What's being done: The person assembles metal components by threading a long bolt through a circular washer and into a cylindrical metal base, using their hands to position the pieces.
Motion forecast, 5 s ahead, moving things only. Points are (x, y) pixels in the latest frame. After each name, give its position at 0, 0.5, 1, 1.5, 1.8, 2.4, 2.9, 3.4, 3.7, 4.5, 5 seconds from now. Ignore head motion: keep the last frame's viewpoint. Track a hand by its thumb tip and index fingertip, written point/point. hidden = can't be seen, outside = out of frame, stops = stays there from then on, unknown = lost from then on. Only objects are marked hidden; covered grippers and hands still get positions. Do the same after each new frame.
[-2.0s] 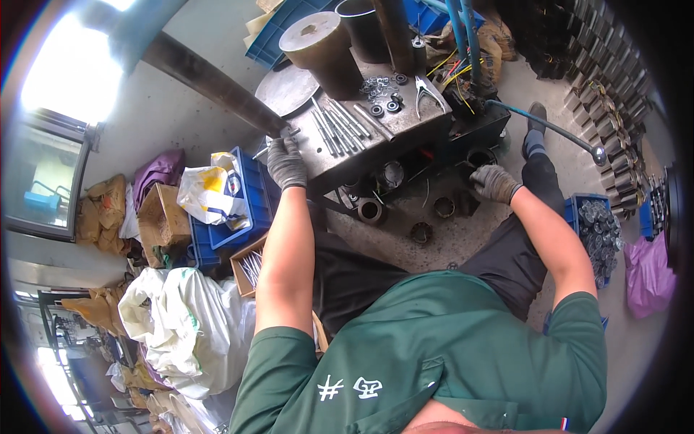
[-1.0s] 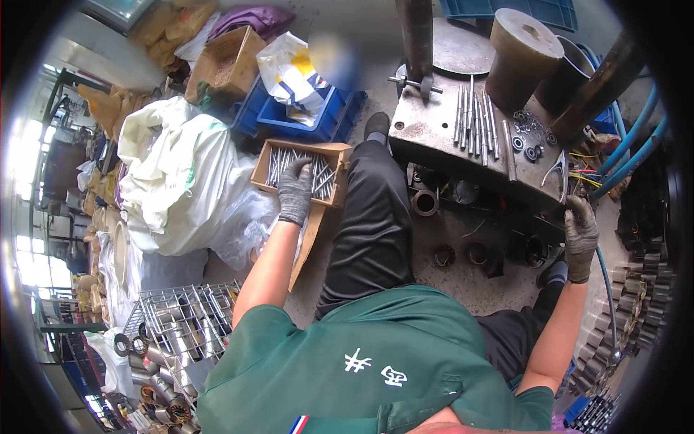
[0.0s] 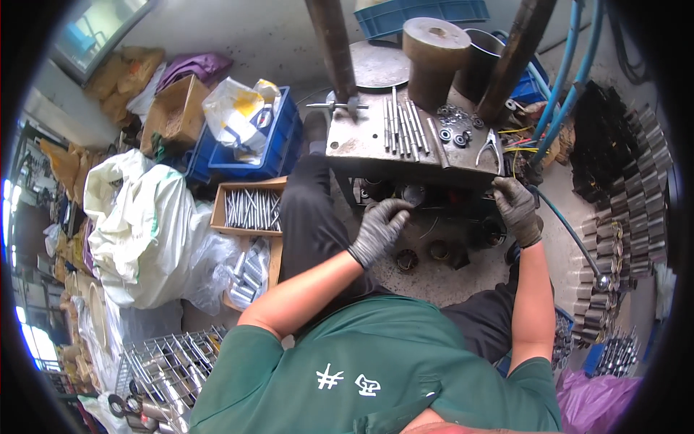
steel shaft: (386, 125) (386, 125) (385, 115) (458, 188) (471, 212) (463, 208) (465, 193) (577, 325) (546, 370) hidden hidden
small black ball bearing: (466, 136) (466, 136) (475, 153) (485, 174) (486, 176) hidden hidden hidden hidden hidden hidden
left hand: (407, 213)/(410, 208) (376, 148)/(374, 129) (371, 129)/(369, 112) (454, 213)/(464, 205) (456, 242)/(465, 236) (442, 237)/(453, 225) (438, 220)/(444, 204) (423, 239)/(435, 236) (401, 231)/(412, 225) (371, 225)/(375, 222) (359, 222)/(363, 217)
right hand: (498, 192)/(496, 182) (476, 155)/(481, 139) (474, 132)/(477, 121) (494, 184)/(487, 170) (492, 189)/(488, 171) (474, 185)/(464, 180) (461, 197)/(456, 189) (570, 334)/(575, 325) (543, 372)/(549, 369) (542, 345)/(543, 345) (547, 342)/(542, 352)

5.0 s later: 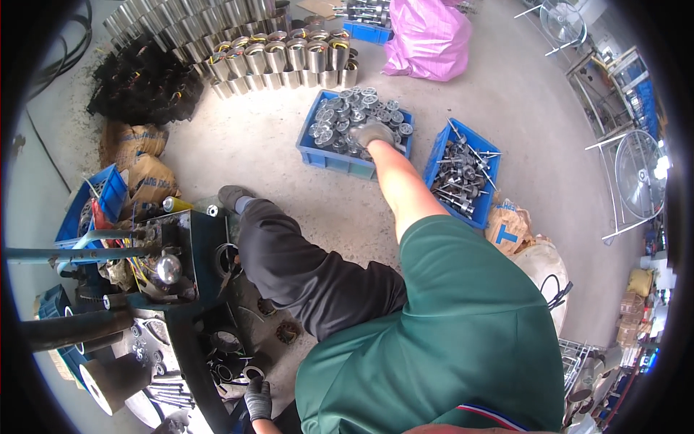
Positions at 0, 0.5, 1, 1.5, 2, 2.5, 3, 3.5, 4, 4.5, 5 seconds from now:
steel shaft: hidden hidden hidden hidden hidden hidden hidden (202, 393) (207, 352) (223, 348) (215, 352)
small black ball bearing: hidden hidden hidden hidden hidden hidden hidden hidden (206, 352) (221, 348) (210, 352)
cylindrical metal rotor: hidden (346, 160) (232, 329) (237, 356) (232, 349) (245, 346) (241, 341) (166, 379) (89, 370) (102, 416) (93, 390)
left hand: (267, 386)/(262, 381) (259, 372)/(252, 366) outside (289, 402)/(290, 400) (260, 384)/(261, 381) (274, 397)/(274, 395) outside (210, 393)/(194, 380) (223, 354)/(219, 345) (234, 346)/(238, 341) (221, 348)/(225, 343)
right hand: (347, 131)/(361, 129) (347, 141)/(329, 157) (255, 338)/(212, 314) (247, 374)/(223, 359) (242, 371)/(223, 358) (254, 366)/(236, 355) (244, 356)/(228, 342) (177, 401)/(153, 379) (107, 391)/(80, 379) (111, 427)/(79, 405) (110, 367)/(93, 366)

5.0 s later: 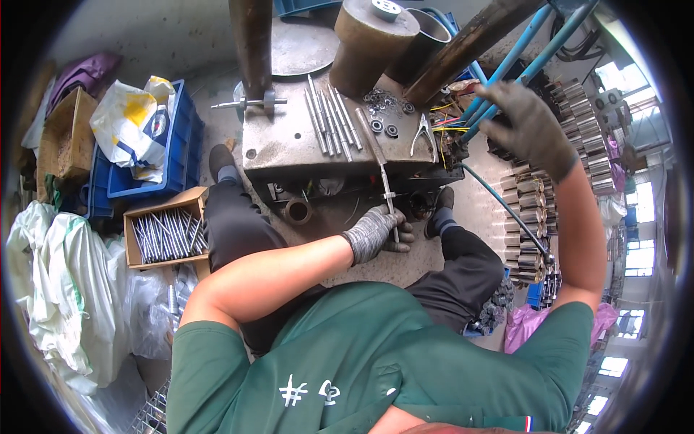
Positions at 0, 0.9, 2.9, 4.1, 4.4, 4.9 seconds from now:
steel shaft: (389, 202) (367, 172) outside outside outside outside
small black ball bearing: (388, 195) (367, 163) outside outside outside outside
steel tube sleeve: (371, 137) (368, 130) outside outside outside outside
blue lever with ball knob: (510, 210) (526, 195) (504, 199) (504, 210) (502, 209) (490, 224)
left hand: (402, 214)/(404, 218) (375, 183)/(373, 180) outside outside outside outside
right hand: (486, 123)/(483, 90) (566, 194)/(572, 185) (521, 238)/(530, 222) (515, 256)/(514, 242) (510, 261)/(509, 244) (493, 281)/(496, 276)

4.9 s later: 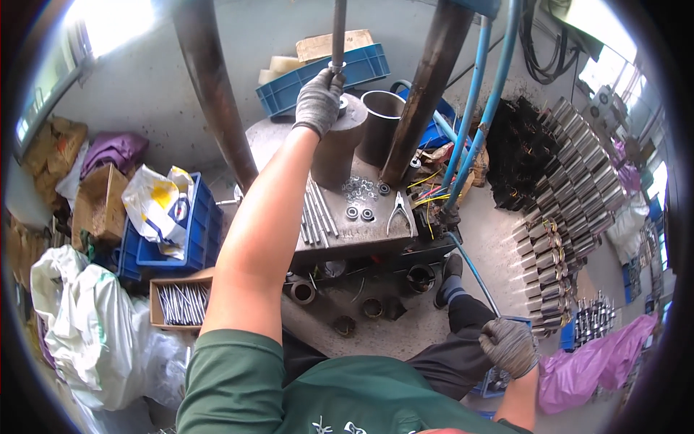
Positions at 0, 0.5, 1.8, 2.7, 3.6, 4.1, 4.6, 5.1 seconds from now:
steel shaft: (337, 82) (340, 80) (332, 86) (333, 90) (335, 93) (333, 92) (337, 101) (345, 276)
cylindrical metal rotor: (342, 105) (342, 105) (342, 105) (342, 105) (342, 105) (342, 105) (340, 113) (348, 284)
steel tube sleeve: (339, 31) (345, 35) (332, 49) (332, 56) (333, 61) (329, 48) (338, 53) (336, 215)
blue lever with ball knob: (478, 282) (481, 278) (483, 275) (484, 272) (483, 271) (503, 232) (499, 268) (499, 268)
left hand: (341, 76)/(338, 77) (347, 76)/(344, 78) (334, 71)/(333, 71) (333, 77)/(338, 76) (332, 81)/(339, 81) (337, 79)/(342, 74) (344, 89)/(344, 77) (339, 239)/(353, 254)
right hand: (484, 339)/(488, 333) (487, 333)/(492, 328) (498, 326)/(496, 316) (500, 322)/(500, 313) (502, 325)/(498, 315) (542, 199)/(548, 186) (531, 161)/(532, 146) (461, 310)/(456, 298)

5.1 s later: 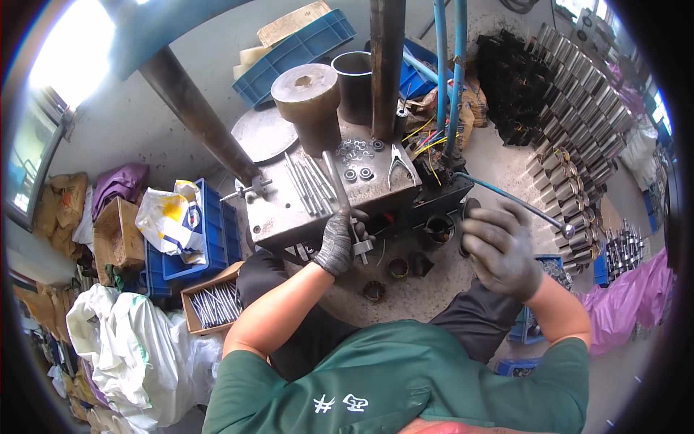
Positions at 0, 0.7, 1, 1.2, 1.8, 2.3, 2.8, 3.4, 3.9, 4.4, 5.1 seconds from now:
steel shaft: (358, 239) (360, 236) (250, 183) (241, 182) stops
cylindrical metal rotor: (362, 246) (366, 247) (265, 187) (247, 180) (250, 175) stops
left hand: (344, 204)/(362, 216) (364, 236)/(367, 233) (232, 171)/(239, 176) (219, 179)/(226, 182) (353, 217)/(349, 204) (391, 255)/(391, 236) (406, 238)/(400, 223) (416, 237)/(410, 228) (422, 253)/(426, 240) (348, 213)/(347, 200) (308, 190)/(301, 181)
right hand: (476, 253)/(467, 240) (424, 265)/(413, 254) (419, 268)/(411, 259) (415, 273)/(409, 263) (426, 207)/(404, 189) (424, 204)/(391, 194) (428, 171)/(415, 167) (431, 159)/(414, 159) (454, 144)/(419, 149) (394, 169)/(391, 161) (372, 185)/(371, 158)

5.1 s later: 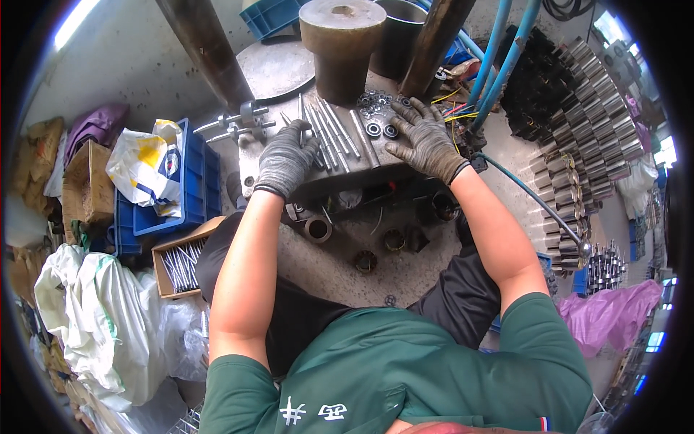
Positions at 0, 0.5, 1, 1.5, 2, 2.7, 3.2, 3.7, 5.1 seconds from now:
steel shaft: (301, 119) (304, 110) (401, 177) (422, 184) (417, 189) (427, 202) hidden hidden hidden
small black ball bearing: (390, 130) (405, 136) (422, 143) (435, 153) (428, 164) hidden hidden hidden hidden
left hand: (315, 142)/(307, 129) (311, 132)/(304, 112) (408, 212)/(408, 192) (415, 228)/(410, 210) (412, 221)/(408, 201) (328, 133)/(320, 114) (307, 130)/(292, 115) (277, 120)/(266, 112) (273, 123)/(265, 116)
right hand: (391, 147)/(393, 116) (392, 163)/(395, 155) (426, 144)/(419, 134) (449, 150)/(436, 140) (433, 156)/(417, 153) (422, 210)/(416, 197) (545, 266)/(546, 260) (524, 308)/(526, 306) (524, 295)/(529, 302)

